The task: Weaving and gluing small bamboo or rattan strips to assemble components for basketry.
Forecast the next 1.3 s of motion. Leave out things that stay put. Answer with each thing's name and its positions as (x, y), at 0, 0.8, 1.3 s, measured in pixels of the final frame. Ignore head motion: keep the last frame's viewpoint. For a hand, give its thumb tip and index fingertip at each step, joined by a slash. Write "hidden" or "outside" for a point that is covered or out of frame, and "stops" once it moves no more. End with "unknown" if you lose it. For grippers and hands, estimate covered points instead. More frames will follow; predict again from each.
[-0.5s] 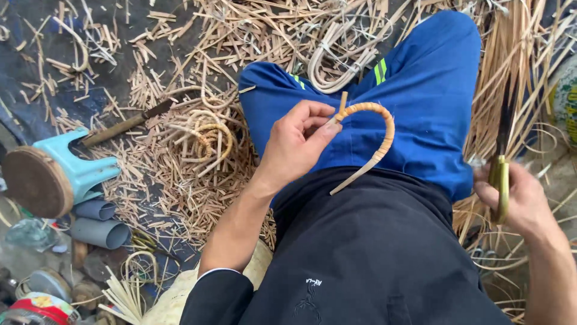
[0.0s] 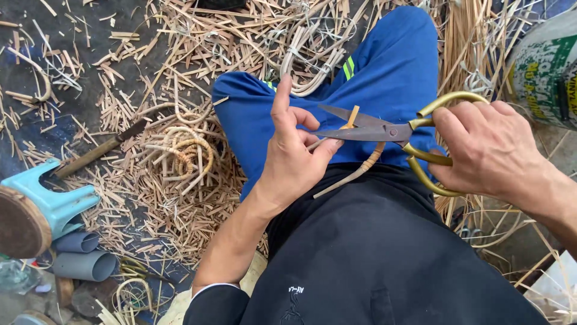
curved rattan handle with orange wrapping: (380, 147) (361, 111) (315, 107)
large scissors with brass handles: (406, 133) (480, 99) hidden
left hand: (334, 142)/(281, 79) (313, 126)/(315, 107) (269, 122)/(265, 117)
right hand: (422, 157)/(443, 121) (461, 125)/(489, 123) (442, 155)/(448, 153)

